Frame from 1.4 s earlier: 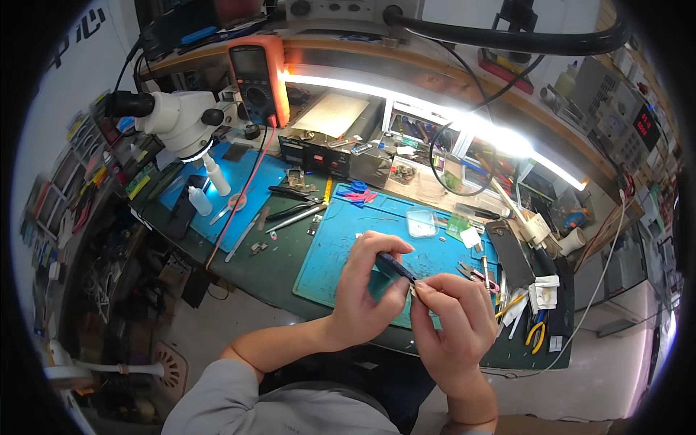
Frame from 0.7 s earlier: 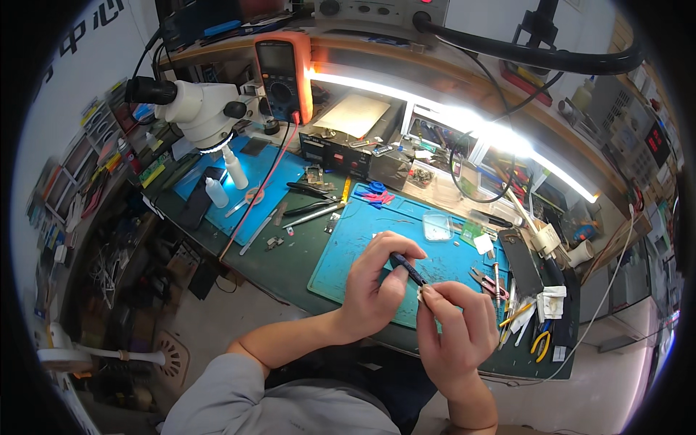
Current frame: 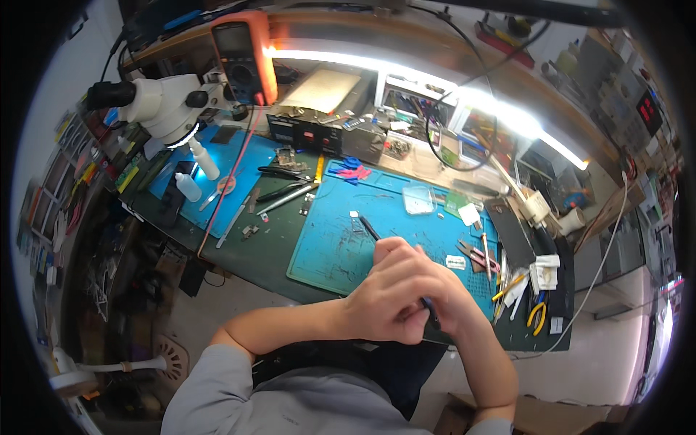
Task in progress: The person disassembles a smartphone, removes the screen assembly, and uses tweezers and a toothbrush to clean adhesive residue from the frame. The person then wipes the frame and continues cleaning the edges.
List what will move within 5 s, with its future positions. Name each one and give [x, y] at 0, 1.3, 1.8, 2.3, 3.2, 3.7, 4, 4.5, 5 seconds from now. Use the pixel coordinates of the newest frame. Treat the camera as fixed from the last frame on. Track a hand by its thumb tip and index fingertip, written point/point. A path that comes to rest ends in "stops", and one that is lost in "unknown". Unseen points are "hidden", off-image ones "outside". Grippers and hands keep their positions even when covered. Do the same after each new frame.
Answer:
smartphone body with screen: [394, 259] [411, 242] [411, 244] [397, 246] [388, 260] [389, 264] [388, 265] [386, 267] [394, 228]
dark blue phone frame: [394, 259] [411, 242] [411, 244] [398, 246] [388, 260] [389, 264] [388, 265] [386, 267] [394, 228]
left hand: [418, 309]/[442, 295] [413, 316]/[407, 225] [405, 308]/[402, 221] [393, 285]/[387, 208] [373, 231]/[364, 188] [366, 230]/[360, 193] [361, 225]/[360, 199] [351, 217]/[352, 204] [386, 246]/[389, 229]
right hand: [412, 259]/[395, 257] [423, 222]/[397, 217] [422, 223]/[401, 214] [408, 230]/[402, 210] [393, 237]/[368, 223] [390, 241]/[364, 225] [387, 243]/[365, 223] [384, 246]/[363, 227] [414, 218]/[408, 200]

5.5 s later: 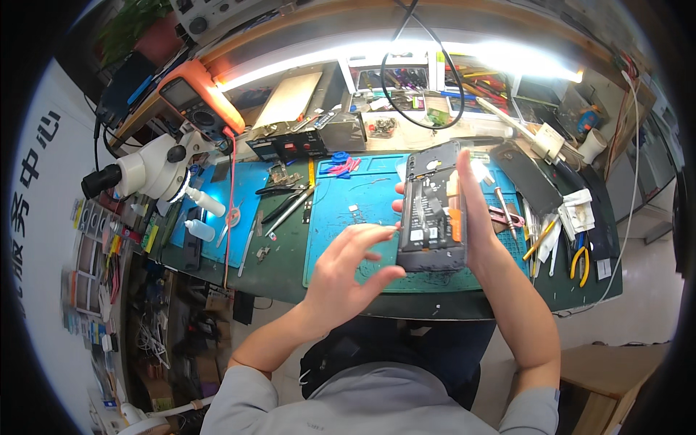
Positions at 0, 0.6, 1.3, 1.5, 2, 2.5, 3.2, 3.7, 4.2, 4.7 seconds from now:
smartphone body with screen: [433, 207] [434, 201] [432, 210] [432, 207] [422, 202] [401, 213] [418, 229] [413, 225] [436, 217] [401, 249]
dark blue phone frame: [433, 207] [434, 202] [434, 210] [434, 207] [423, 203] [393, 213] [386, 232] [355, 239] [315, 236] [304, 240]
left hand: [401, 268]/[396, 227] [388, 257]/[443, 233] [388, 268]/[425, 241] [384, 270]/[417, 229] [390, 261]/[404, 217] [387, 240]/[392, 193] [388, 174]/[395, 171] [323, 171]/[349, 161] [345, 217]/[324, 182] [377, 247]/[398, 216]
right hand: [470, 147]/[408, 172] [461, 146]/[421, 176] [461, 155]/[437, 163] [452, 162]/[441, 159] [391, 205]/[450, 149] [385, 219]/[421, 148] [413, 198]/[388, 203] [416, 211]/[391, 203] [433, 187]/[412, 202] [408, 189]/[376, 255]

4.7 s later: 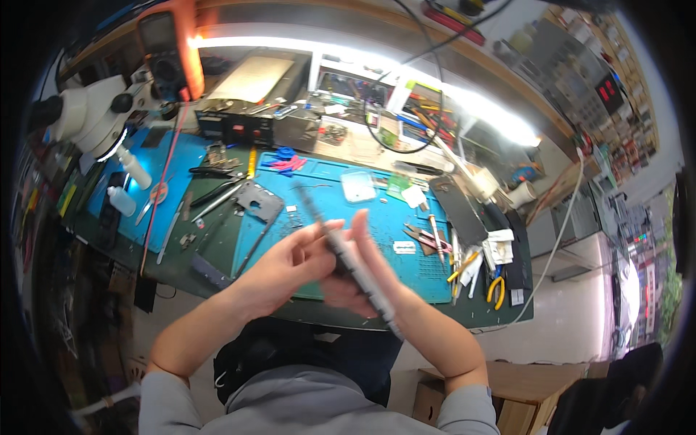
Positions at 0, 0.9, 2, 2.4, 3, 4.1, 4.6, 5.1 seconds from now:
smartphone body with screen: [346, 259] [342, 242] [333, 257] [329, 261] [333, 259] [336, 257] [344, 258] [345, 258]
metal tweezers with yellow band: hidden [455, 286] [467, 227] [428, 237] [421, 247] [421, 249] [428, 240] [428, 240]
left hand: [329, 254]/[341, 226] [332, 224]/[337, 219] [328, 245]/[339, 243] [323, 251]/[334, 244] [328, 246]/[342, 245] [332, 249]/[351, 244] [328, 231]/[352, 235] [347, 248]/[354, 235]
right hand: [364, 203]/[320, 262] [457, 283]/[464, 283] [435, 233]/[436, 197] [391, 241]/[391, 219] [380, 248]/[378, 239] [377, 249]/[378, 241] [393, 245]/[390, 240] [394, 245]/[391, 238]

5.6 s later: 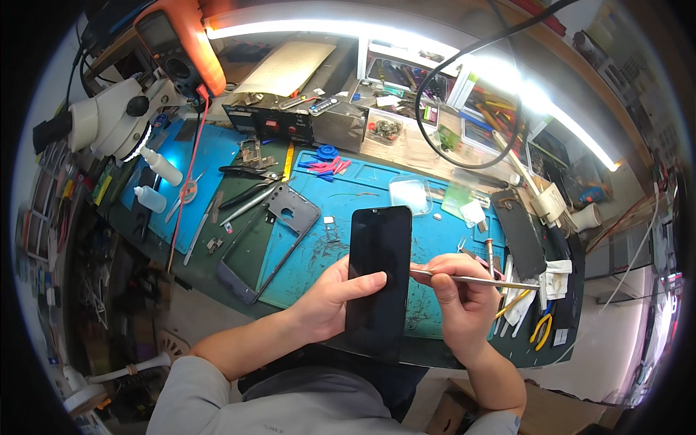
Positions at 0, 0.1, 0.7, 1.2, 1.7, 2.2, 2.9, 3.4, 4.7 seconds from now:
smartphone body with screen: [378, 282] [378, 281] [376, 282] [372, 285] [376, 295] [382, 298] [425, 250] [473, 193] [485, 197]
dark blue phone frame: [269, 244] [269, 244] [269, 244] [269, 244] [269, 244] [269, 244] [269, 244] [274, 236] [349, 301]
metal tweezers with yellow band: [475, 279] [475, 281] [476, 282] [502, 283] [452, 266] [448, 257] [476, 301] [470, 229] [430, 282]
left hand: [380, 276]/[395, 254] [377, 277]/[392, 256] [377, 277]/[390, 258] [372, 272]/[384, 255] [374, 283]/[380, 263] [377, 289]/[385, 264] [323, 282]/[296, 218] [271, 281]/[246, 224] [327, 331]/[356, 307]
right hand: [432, 282]/[431, 271] [431, 282]/[431, 270] [429, 284]/[429, 270] [461, 278]/[468, 252] [416, 285]/[413, 281] [415, 281]/[408, 281] [463, 298]/[466, 273] [489, 224]/[488, 205] [417, 279]/[424, 248]

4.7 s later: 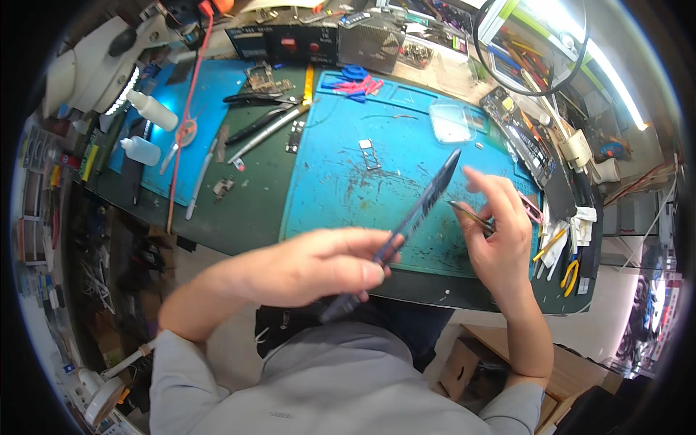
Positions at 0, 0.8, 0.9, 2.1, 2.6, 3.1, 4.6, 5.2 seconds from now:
dark blue phone frame: [397, 239] [393, 211] [395, 211] [378, 194] [384, 202] [380, 196] stops
metal tweezers with yellow band: [474, 216] [466, 221] [466, 222] [462, 260] [456, 256] [455, 257] [450, 262] [450, 263]
left hand: [374, 278]/[395, 247] [343, 246]/[357, 213] [344, 251]/[359, 213] [326, 246]/[305, 165] [327, 248]/[313, 185] [324, 247]/[294, 158] [320, 248]/[287, 154] [324, 247]/[302, 161]
right hand: [458, 213]/[467, 178] [450, 202]/[459, 152] [449, 202]/[457, 157] [424, 257]/[430, 236] [423, 254]/[424, 236] [422, 254]/[423, 237] [421, 258]/[421, 238] [424, 260]/[422, 240]

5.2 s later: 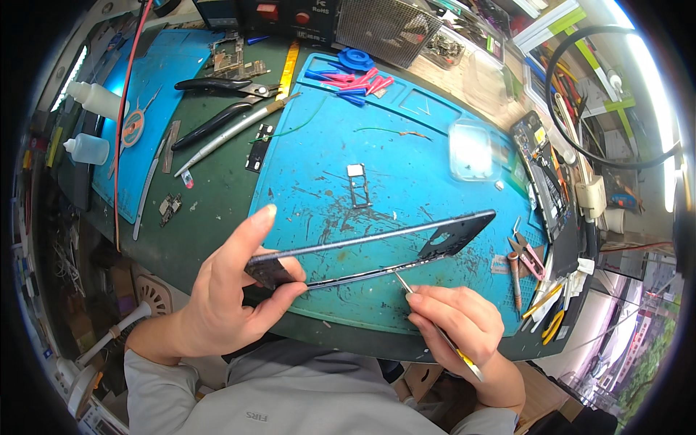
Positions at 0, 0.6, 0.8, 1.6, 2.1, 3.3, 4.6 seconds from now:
dark blue phone frame: [372, 252] [372, 253] [369, 250] [365, 242] [359, 230] [379, 252] [390, 266]
metal tweezers with yellow band: [439, 326] [443, 321] [443, 322] [440, 320] [441, 322] [449, 326] [458, 314]
left hand: [294, 286]/[267, 197] [296, 289]/[261, 195] [293, 287]/[255, 187] [287, 279]/[239, 160] [285, 266]/[260, 150] [292, 273]/[282, 203] [291, 273]/[299, 231]

